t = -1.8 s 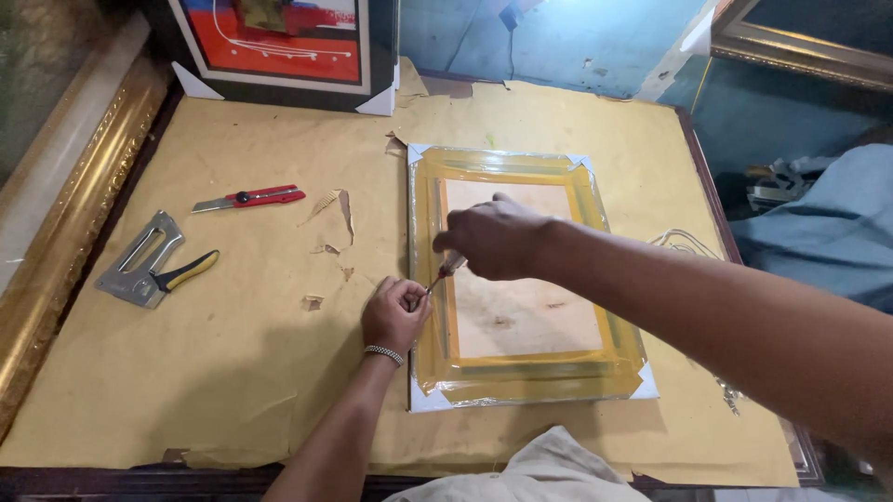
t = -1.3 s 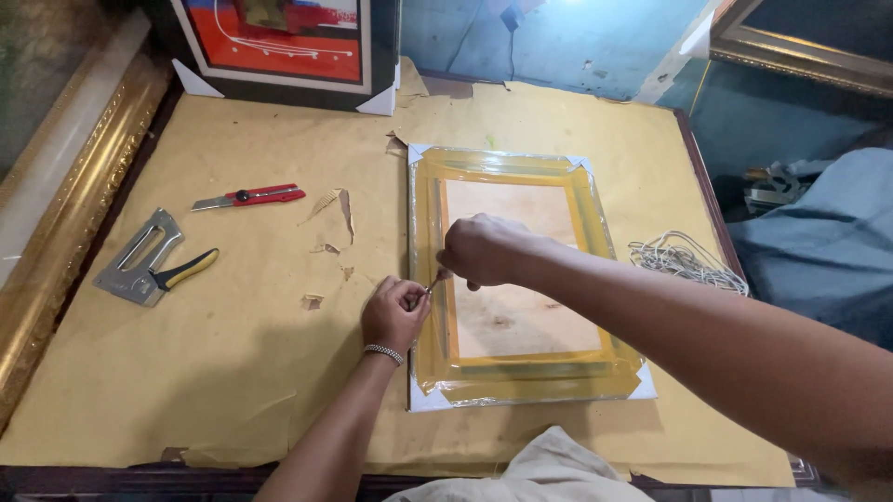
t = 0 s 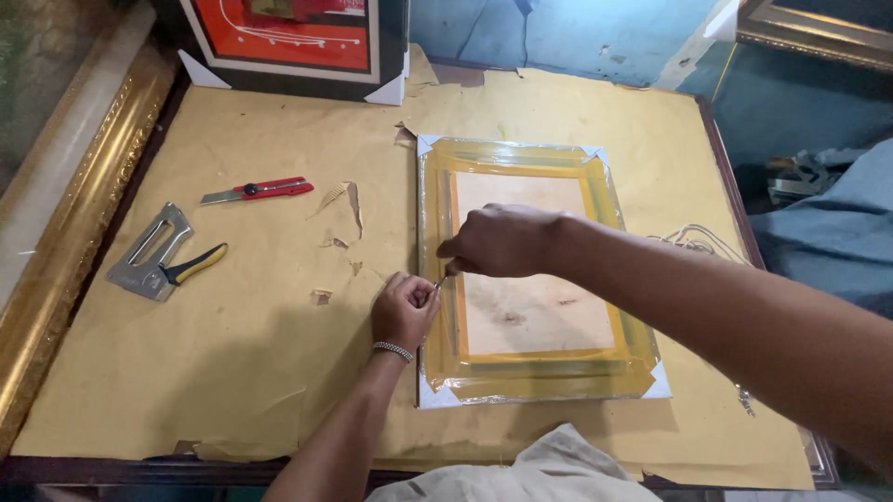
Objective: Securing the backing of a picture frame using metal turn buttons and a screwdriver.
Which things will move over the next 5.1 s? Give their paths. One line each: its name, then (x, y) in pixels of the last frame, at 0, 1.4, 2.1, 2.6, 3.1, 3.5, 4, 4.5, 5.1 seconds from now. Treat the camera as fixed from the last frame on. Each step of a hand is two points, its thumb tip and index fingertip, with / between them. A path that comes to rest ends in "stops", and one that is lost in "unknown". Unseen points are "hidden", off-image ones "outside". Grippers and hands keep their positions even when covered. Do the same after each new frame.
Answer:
right hand: (452, 263)/(461, 268) (478, 250)/(461, 268) (479, 247)/(469, 246) (446, 247)/(458, 260) (464, 261)/(461, 270) (451, 252)/(463, 260) (433, 260)/(433, 255) (475, 250)/(446, 252) (442, 260)/(450, 262)

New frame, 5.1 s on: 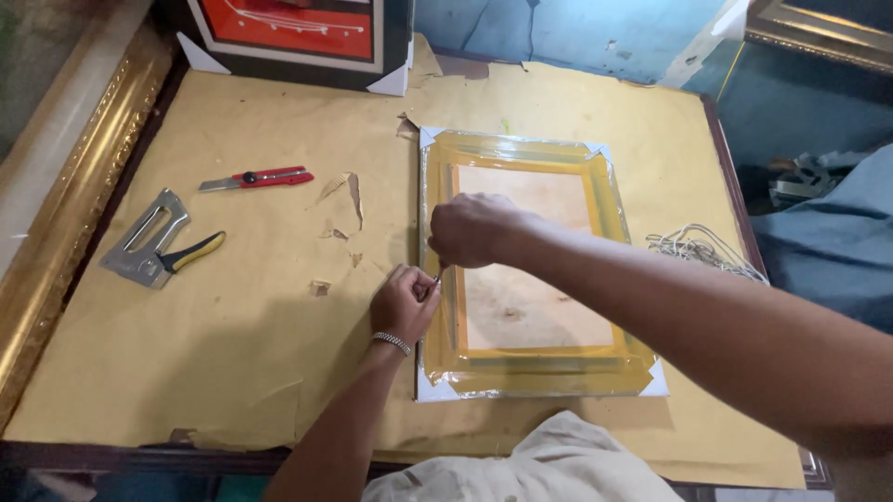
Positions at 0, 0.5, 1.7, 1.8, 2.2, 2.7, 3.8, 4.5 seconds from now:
right hand: (444, 254)/(451, 256) (457, 259)/(454, 267) (440, 237)/(446, 245) (445, 249)/(454, 249) (460, 258)/(467, 255) (459, 255)/(446, 230) (459, 256)/(460, 267) (473, 241)/(453, 244)

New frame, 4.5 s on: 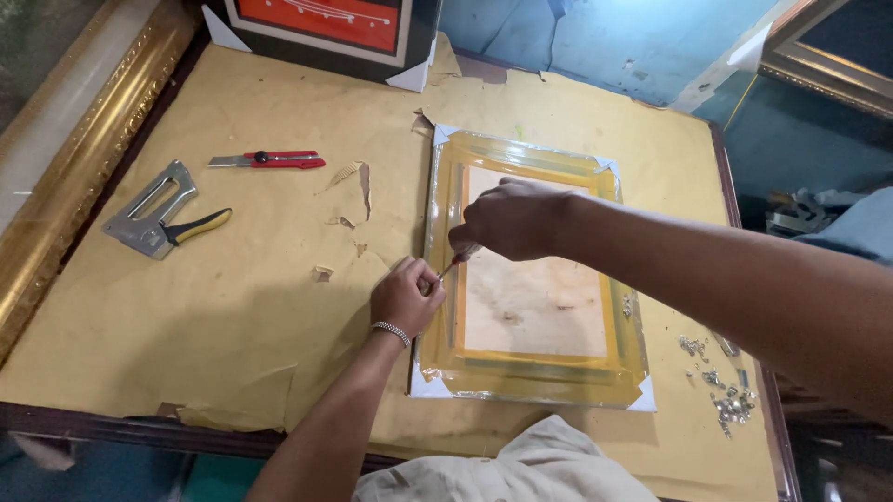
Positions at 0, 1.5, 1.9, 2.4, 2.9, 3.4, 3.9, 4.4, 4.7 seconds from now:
right hand: (486, 237)/(465, 239) (452, 246)/(460, 253) (493, 240)/(471, 252) (455, 245)/(455, 252) (484, 247)/(471, 259) (458, 251)/(465, 248) (471, 259)/(463, 258) (457, 250)/(463, 258) (481, 249)/(478, 261)

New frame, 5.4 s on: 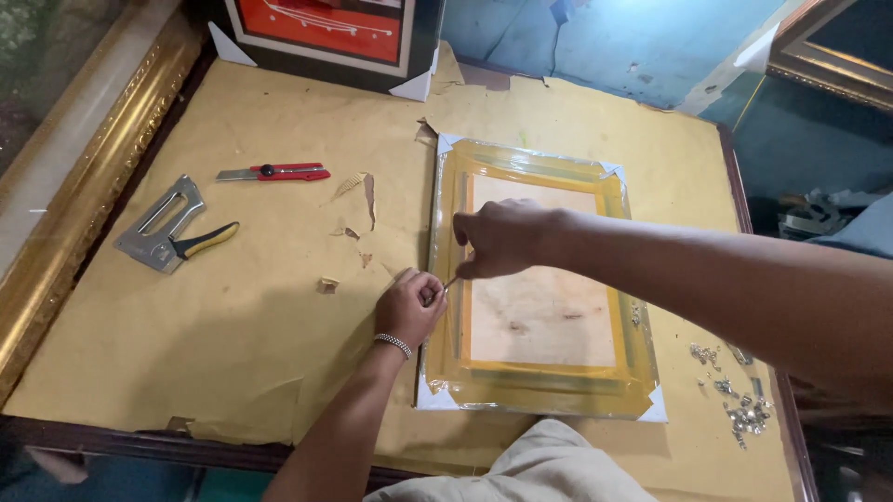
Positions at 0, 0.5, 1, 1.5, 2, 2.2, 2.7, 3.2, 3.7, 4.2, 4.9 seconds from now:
right hand: (463, 266)/(463, 241) (472, 266)/(455, 270) (455, 268)/(465, 242) (470, 268)/(442, 275) (454, 260)/(461, 251) (484, 272)/(470, 253) (470, 274)/(461, 274) (465, 261)/(483, 267) (462, 278)/(473, 272) (468, 243)/(474, 251) (449, 266)/(442, 274)

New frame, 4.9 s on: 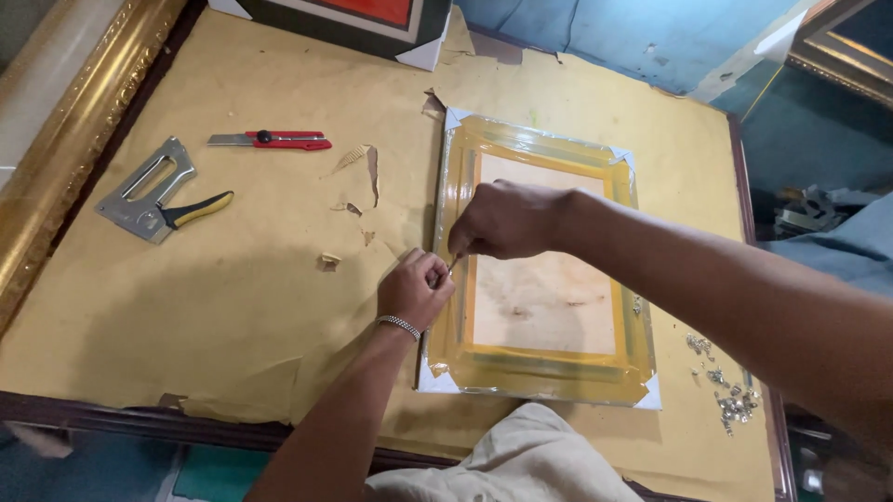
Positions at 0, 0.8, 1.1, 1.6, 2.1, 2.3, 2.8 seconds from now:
screwdriver with clear and red handle: (459, 255) (478, 261) (467, 265) (480, 253) (473, 260) (456, 256) (449, 259)
right hand: (464, 248)/(456, 256) (526, 248)/(488, 260) (484, 256)/(461, 268) (488, 235)/(499, 251) (503, 248)/(486, 260) (457, 253)/(454, 256) (443, 226)/(455, 232)

